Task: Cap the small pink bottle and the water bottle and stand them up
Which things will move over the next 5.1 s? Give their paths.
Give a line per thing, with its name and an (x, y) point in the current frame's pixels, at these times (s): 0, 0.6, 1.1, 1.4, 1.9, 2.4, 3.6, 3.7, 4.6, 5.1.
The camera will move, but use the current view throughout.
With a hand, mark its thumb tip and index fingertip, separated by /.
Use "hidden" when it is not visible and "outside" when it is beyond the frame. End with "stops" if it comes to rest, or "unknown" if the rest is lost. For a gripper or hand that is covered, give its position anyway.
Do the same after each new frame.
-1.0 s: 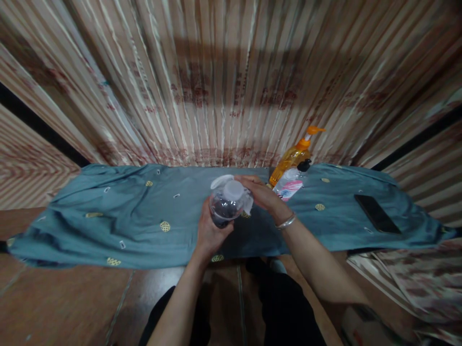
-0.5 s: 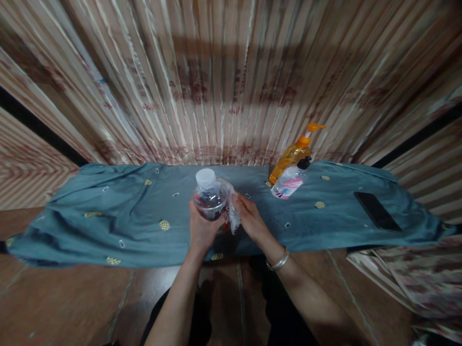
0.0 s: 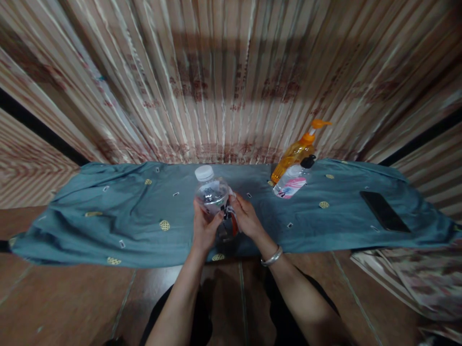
clear water bottle with white cap: (215, 203) (218, 203) (216, 199) (222, 203) (210, 201) (210, 193) (211, 197) (215, 198) (218, 204) (216, 201)
white tissue wipe: (230, 202) (233, 195) (225, 188) (236, 193) (237, 211) (234, 233) (233, 212) (236, 205) (240, 195) (235, 192)
right hand: (230, 196)/(219, 191) (236, 196)/(226, 180) (231, 207)/(221, 184) (241, 195)/(229, 178) (232, 205)/(223, 198) (236, 210)/(223, 212) (231, 218)/(224, 201) (236, 211)/(229, 195) (241, 205)/(234, 182) (239, 208)/(232, 183)

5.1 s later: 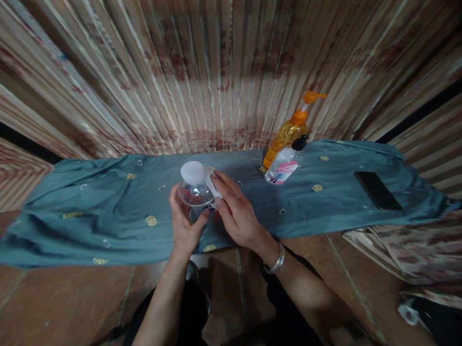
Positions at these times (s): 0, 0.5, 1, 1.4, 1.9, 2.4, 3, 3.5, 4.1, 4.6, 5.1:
clear water bottle with white cap: (196, 194) (187, 200) (190, 204) (177, 201) (173, 192) (190, 190) (195, 191) stops
white tissue wipe: (212, 184) (195, 191) (219, 207) (224, 235) (228, 238) (245, 198) (242, 203) (243, 206) (255, 211) stops
left hand: (212, 209)/(181, 186) (210, 211)/(180, 188) (185, 204)/(182, 196) (168, 200)/(169, 197) (177, 197)/(159, 188) (202, 199)/(179, 188) (210, 203)/(183, 185) (215, 209)/(187, 187) (214, 201)/(187, 182) (207, 209)/(171, 188) (214, 241)/(208, 229)
right hand: (218, 201)/(208, 173) (209, 213)/(192, 189) (213, 199)/(204, 196) (217, 202)/(211, 207) (218, 216)/(211, 220) (244, 191)/(240, 180) (249, 216)/(238, 206) (238, 214)/(233, 197) (214, 219)/(211, 191) (225, 206)/(218, 199) (204, 315)/(177, 291)

